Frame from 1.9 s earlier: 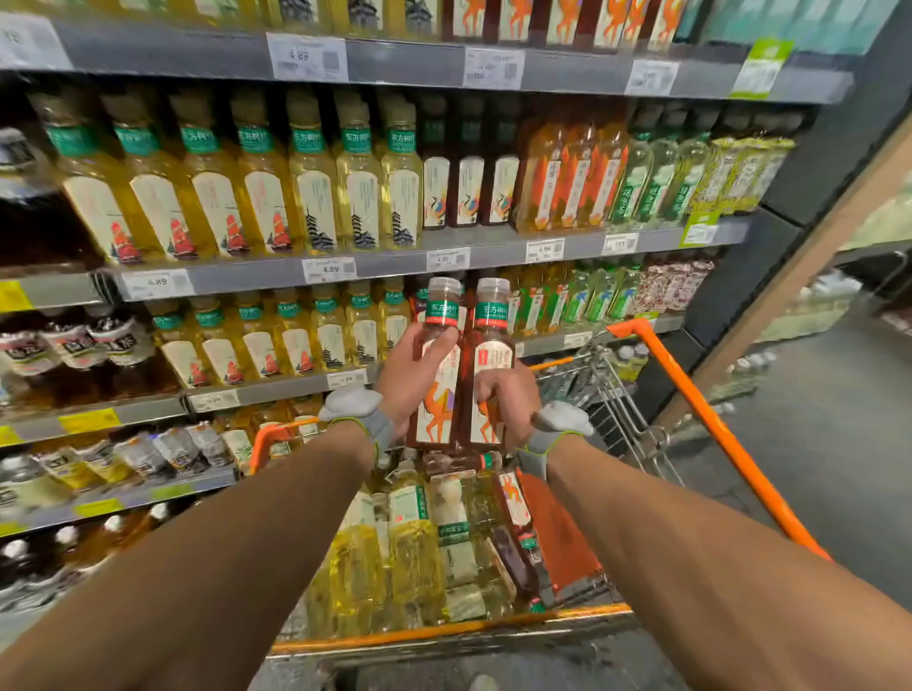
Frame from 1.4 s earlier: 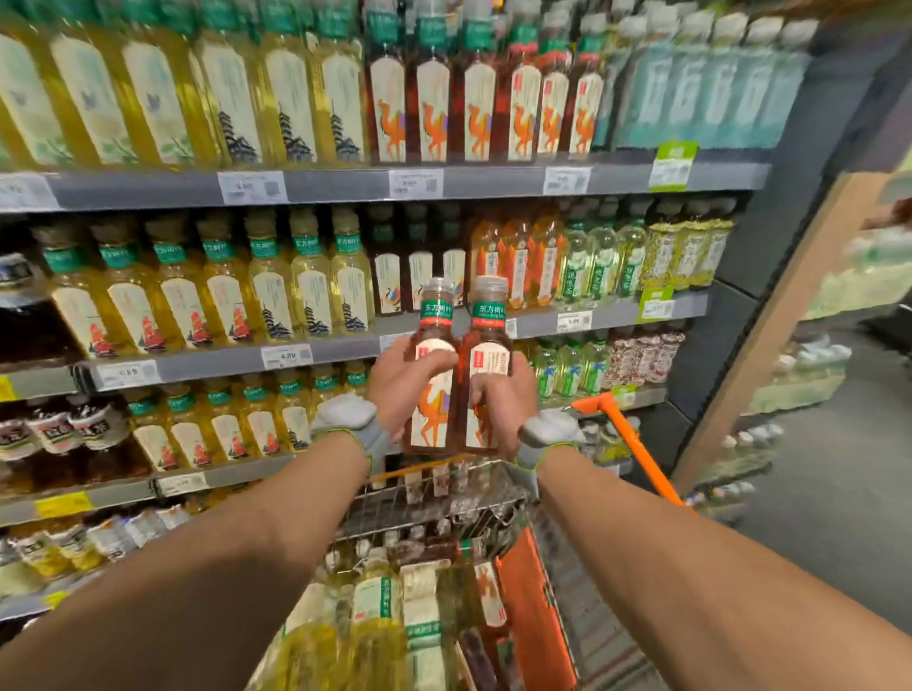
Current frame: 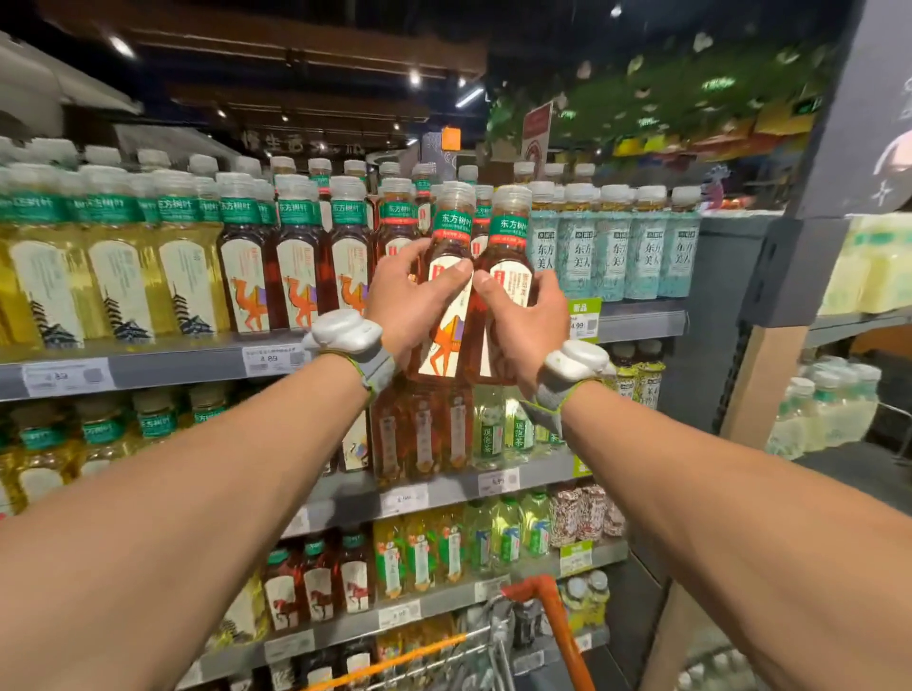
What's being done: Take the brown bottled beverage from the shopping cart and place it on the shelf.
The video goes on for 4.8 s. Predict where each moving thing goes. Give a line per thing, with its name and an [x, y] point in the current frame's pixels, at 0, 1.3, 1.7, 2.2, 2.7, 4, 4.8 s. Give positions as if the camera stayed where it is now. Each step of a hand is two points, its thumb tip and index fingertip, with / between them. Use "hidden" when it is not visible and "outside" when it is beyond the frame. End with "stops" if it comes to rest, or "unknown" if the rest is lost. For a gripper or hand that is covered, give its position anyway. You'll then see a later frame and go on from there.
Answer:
brown tea bottle with camel label: [445, 292] [454, 253] [455, 249] [447, 255] stops
brown tea bottle with camel label: [504, 292] [496, 252] [490, 249] stops
left hand: [476, 257]/[442, 244] [464, 242]/[441, 216] [451, 242]/[432, 211] [439, 221]/[424, 202] [447, 222]/[431, 227] [446, 220]/[429, 228] [442, 273]/[434, 262]
right hand: [478, 272]/[509, 285] [479, 248]/[498, 243] [479, 268]/[509, 253] [483, 261]/[509, 246] [472, 219]/[486, 218] [474, 220]/[499, 217] [460, 273]/[471, 266]

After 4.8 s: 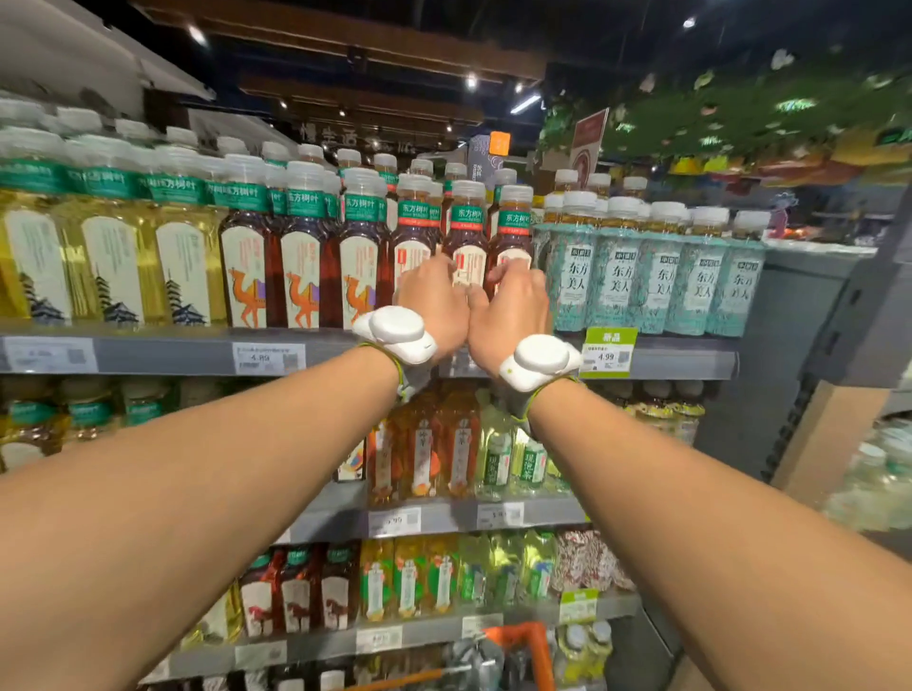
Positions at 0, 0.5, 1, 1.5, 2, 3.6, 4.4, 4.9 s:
left hand: [456, 286]/[450, 272] [386, 492]/[396, 481] outside outside outside outside outside outside
right hand: [475, 287]/[490, 281] [419, 504]/[437, 489] outside outside outside outside outside unknown

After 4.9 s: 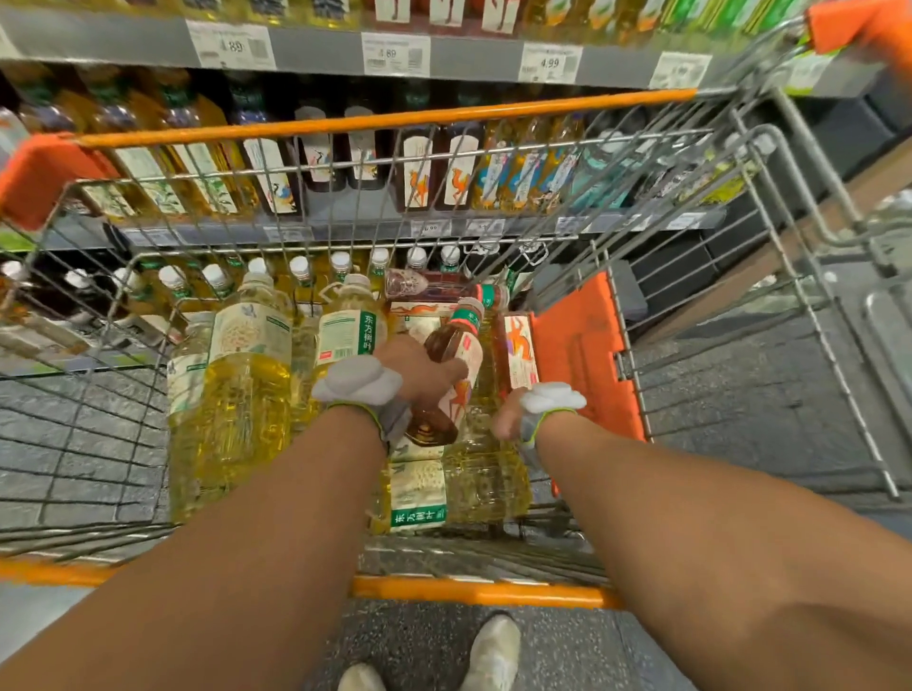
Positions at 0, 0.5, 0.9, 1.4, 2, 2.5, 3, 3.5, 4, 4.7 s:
brown tea bottle with camel label: [446, 373] [447, 345] [430, 318] [413, 320] [414, 322] [400, 317] [445, 295] outside hidden hidden
brown tea bottle with camel label: [510, 339] [507, 346] [482, 331] [463, 363] [468, 363] [462, 346] [489, 346] [551, 213] outside outside
left hand: [466, 362]/[422, 372] [459, 341]/[409, 344] [447, 318]/[390, 327] [430, 331]/[378, 335] [430, 336]/[378, 334] [416, 321]/[384, 335] [438, 296]/[434, 311] [540, 17]/[489, 71] unknown

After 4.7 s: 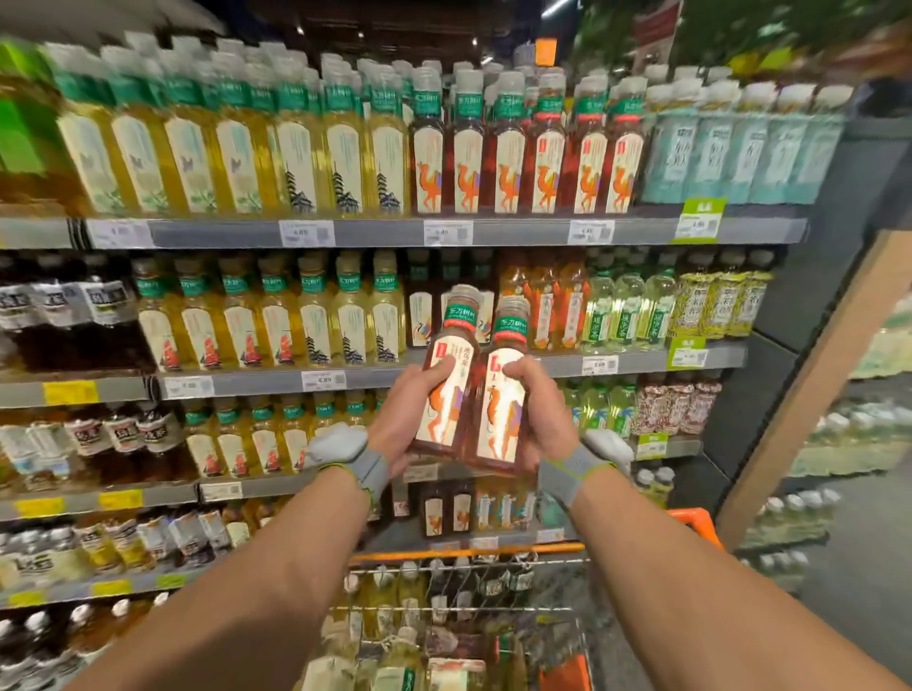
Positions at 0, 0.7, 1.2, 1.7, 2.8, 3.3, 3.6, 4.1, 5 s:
brown tea bottle with camel label: [447, 378] [472, 277] [526, 229] [583, 193] [502, 134] [503, 140] [505, 144] [509, 150] [570, 126]
brown tea bottle with camel label: [500, 392] [522, 292] [576, 240] [651, 172] [571, 129] [558, 136] [550, 144] [549, 145] [557, 148]
left hand: [459, 362]/[456, 382] [483, 257]/[473, 276] [540, 214]/[532, 222] [595, 178]/[570, 186] [511, 125]/[483, 122] [510, 132]/[490, 130] [512, 136]/[491, 135] [516, 142]/[493, 141] [582, 130]/[553, 121]
right hand: [494, 371]/[482, 375] [514, 252]/[522, 265] [557, 203]/[570, 216] [644, 135]/[647, 146] [557, 104]/[580, 91] [540, 112]/[572, 97] [532, 129]/[569, 103] [528, 154]/[568, 115] [553, 165]/[583, 130]

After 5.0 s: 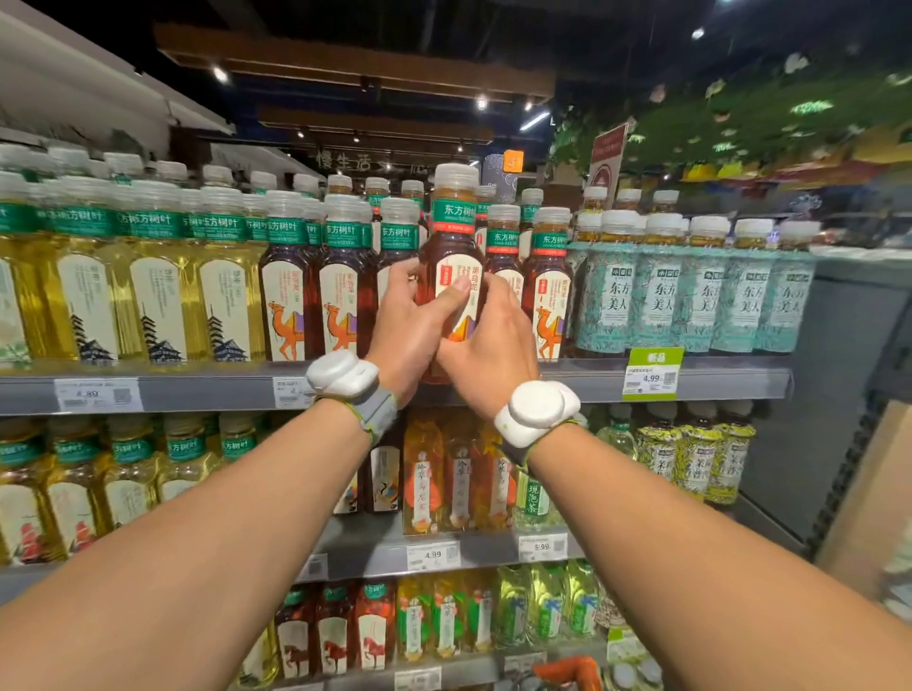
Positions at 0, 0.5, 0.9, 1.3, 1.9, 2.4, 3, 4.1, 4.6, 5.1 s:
brown tea bottle with camel label: [452, 275] [520, 281] [504, 275] [501, 274] [497, 288] stops
left hand: [468, 280]/[436, 264] [447, 259]/[441, 209] [456, 253]/[459, 185] [459, 257]/[460, 193] [463, 263]/[461, 196] [478, 282]/[461, 195] [479, 281]/[462, 196] [474, 286]/[456, 195] [466, 318]/[463, 264] [463, 406]/[462, 362]
right hand: [432, 322]/[477, 276] [493, 304]/[547, 283] [480, 299]/[528, 281] [473, 300]/[525, 279] [476, 327]/[523, 304] [475, 332]/[516, 324] [546, 264]/[587, 260] [529, 284]/[569, 285] [490, 346]/[526, 350] [477, 405]/[512, 409]

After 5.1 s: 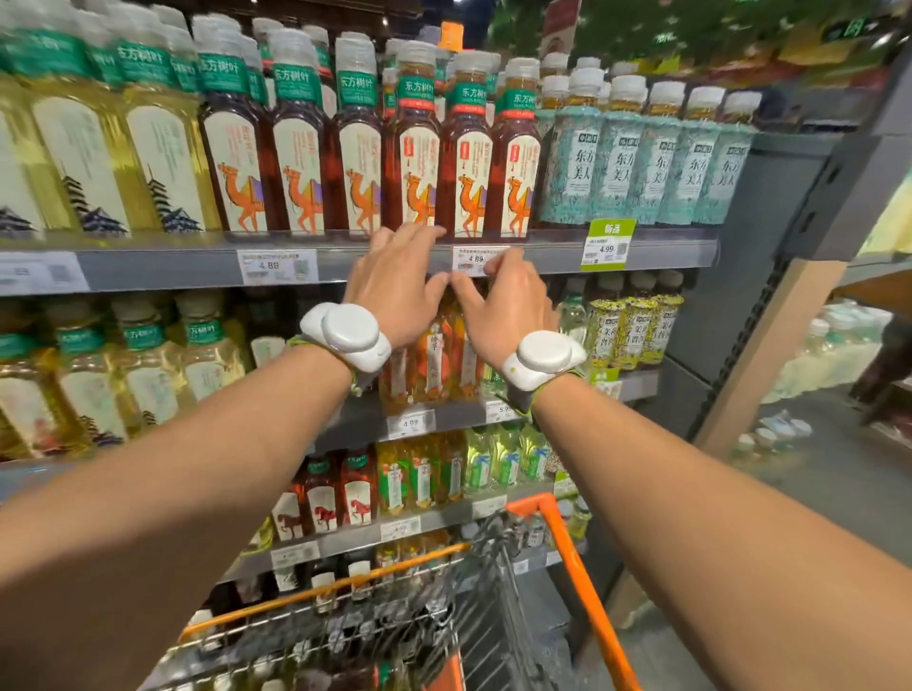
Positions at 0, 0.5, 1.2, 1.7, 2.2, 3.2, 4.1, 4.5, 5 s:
brown tea bottle with camel label: hidden [346, 664] [346, 664] [346, 664] [346, 664] outside [353, 645] [354, 649] [416, 520]
left hand: [444, 269]/[439, 228] [449, 447]/[442, 422] [303, 651]/[309, 632] [296, 681]/[304, 660] [318, 685]/[320, 664] outside [344, 635]/[354, 644] [353, 603]/[383, 631] [424, 487]/[414, 498]
right hand: [459, 266]/[490, 271] [465, 435]/[491, 434] [320, 650]/[348, 657] [339, 669]/[367, 675] [351, 683]/[374, 675] outside/[387, 670] [401, 600]/[398, 600] [394, 588]/[388, 615] [432, 502]/[443, 480]

